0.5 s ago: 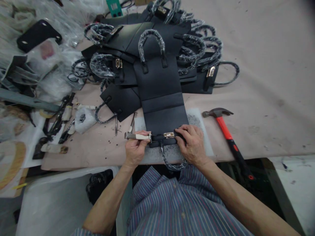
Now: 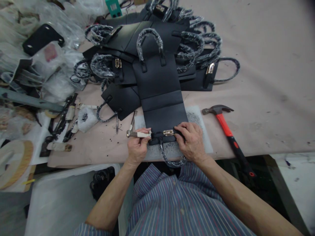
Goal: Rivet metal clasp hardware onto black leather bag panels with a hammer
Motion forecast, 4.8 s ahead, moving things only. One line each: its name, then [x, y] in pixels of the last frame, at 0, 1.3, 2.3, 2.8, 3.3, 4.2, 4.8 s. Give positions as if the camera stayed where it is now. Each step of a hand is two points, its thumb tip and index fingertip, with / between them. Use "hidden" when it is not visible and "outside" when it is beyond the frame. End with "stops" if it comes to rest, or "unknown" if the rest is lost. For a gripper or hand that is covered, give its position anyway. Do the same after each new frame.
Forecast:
red and black claw hammer: [230, 136] [225, 131] [214, 100] [229, 122] [226, 135] stops
metal punch with white wrapped grip: [140, 134] [150, 132] [152, 131] [153, 134] [149, 135] [166, 125] [174, 130]
left hand: [149, 136]/[148, 135] [154, 138]/[155, 136] [154, 138]/[155, 137] [154, 138]/[156, 136] [153, 137]/[154, 135] [178, 128]/[176, 125] [183, 131]/[183, 128]
right hand: [177, 134]/[174, 129] [227, 137]/[229, 136] [216, 150]/[222, 157] [230, 126]/[232, 137] [183, 134]/[177, 124] [191, 135]/[188, 127] [191, 134]/[190, 126]

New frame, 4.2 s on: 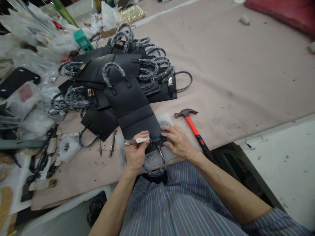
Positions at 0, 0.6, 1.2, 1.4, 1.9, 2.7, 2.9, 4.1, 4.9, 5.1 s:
red and black claw hammer: [197, 134] [197, 134] [197, 134] [197, 134] [197, 134] [197, 134] [197, 134] [196, 140] [197, 142] [209, 120]
metal punch with white wrapped grip: [138, 140] [147, 143] [149, 142] [152, 144] [147, 138] [148, 141] [148, 141] [153, 133] [157, 134] [157, 132]
left hand: [148, 141]/[147, 138] [156, 141]/[155, 139] [157, 142]/[156, 139] [157, 142]/[157, 140] [155, 140]/[156, 138] [156, 141]/[156, 138] [156, 140]/[156, 138] [158, 140]/[159, 138] stops
right hand: [165, 142]/[161, 136] [164, 141]/[163, 135] [165, 142]/[163, 134] [165, 142]/[163, 135] [165, 141]/[163, 135] [165, 141]/[163, 135] [165, 141]/[163, 135] [189, 139]/[191, 139] [191, 133]/[193, 139] [203, 132]/[210, 141]

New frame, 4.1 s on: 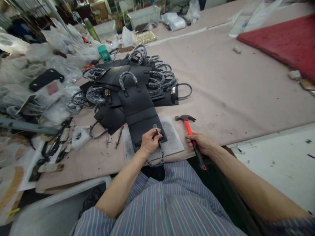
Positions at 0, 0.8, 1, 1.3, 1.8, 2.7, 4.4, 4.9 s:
red and black claw hammer: [192, 139] [193, 139] [199, 114] [194, 131] [241, 102] [197, 134] stops
metal punch with white wrapped grip: [156, 129] [160, 133] [160, 131] [159, 135] [160, 132] [145, 121] hidden hidden
left hand: [160, 135]/[161, 134] [161, 136]/[162, 134] [160, 136]/[162, 135] [160, 136]/[162, 135] [160, 136]/[163, 135] [149, 124]/[151, 126] unknown
right hand: [187, 138]/[189, 138] [188, 132]/[189, 136] [195, 122]/[200, 131] [189, 134]/[197, 141] [208, 128]/[205, 136] [163, 142]/[158, 131] unknown

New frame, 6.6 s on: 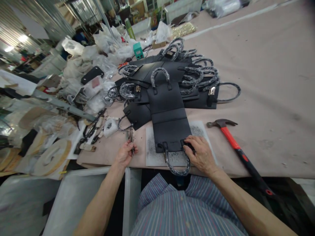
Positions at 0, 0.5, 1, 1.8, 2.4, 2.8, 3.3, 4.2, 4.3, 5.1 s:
red and black claw hammer: [237, 149] [237, 149] [237, 149] [237, 149] [237, 149] [237, 149] [237, 149] [237, 149] [237, 149] [231, 141]
bare steel punch: hidden [138, 131] [128, 148] [158, 136] [158, 138] [159, 139] [160, 140] [164, 139] [165, 139] [168, 140]
left hand: [136, 143]/[133, 142] [140, 135]/[139, 135] [132, 149]/[132, 151] [167, 140]/[161, 137] [167, 141]/[163, 139] [168, 142]/[164, 139] [168, 143]/[165, 140] [171, 142]/[171, 141] [171, 142]/[172, 141] [172, 144]/[173, 142]
right hand: [186, 146]/[185, 143] [186, 147]/[183, 144] [186, 147]/[184, 144] [187, 146]/[184, 143] [186, 146]/[184, 142] [187, 146]/[185, 142] [187, 146]/[185, 142] [187, 146]/[186, 141] [191, 147]/[189, 140] [224, 142]/[224, 148]

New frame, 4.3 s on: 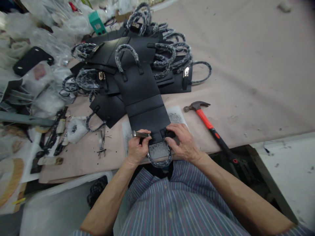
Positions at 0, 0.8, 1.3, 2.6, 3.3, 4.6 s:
red and black claw hammer: [211, 129] [205, 126] hidden [210, 131] stops
bare steel punch: [141, 134] [147, 133] [148, 132] [143, 139] [131, 129] [147, 131]
left hand: [149, 136]/[149, 134] [150, 137]/[151, 135] [151, 138]/[152, 136] [150, 139]/[151, 137] [144, 132]/[143, 131] [153, 134]/[155, 132]
right hand: [169, 137]/[167, 130] [198, 128]/[199, 134] [201, 153]/[203, 157] [170, 134]/[163, 127] stops

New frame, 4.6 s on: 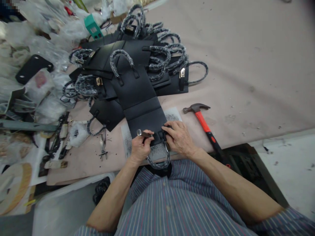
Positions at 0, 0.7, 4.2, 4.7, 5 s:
red and black claw hammer: [208, 132] [209, 141] hidden hidden hidden
right hand: [168, 135]/[161, 129] [198, 137]/[202, 139] unknown

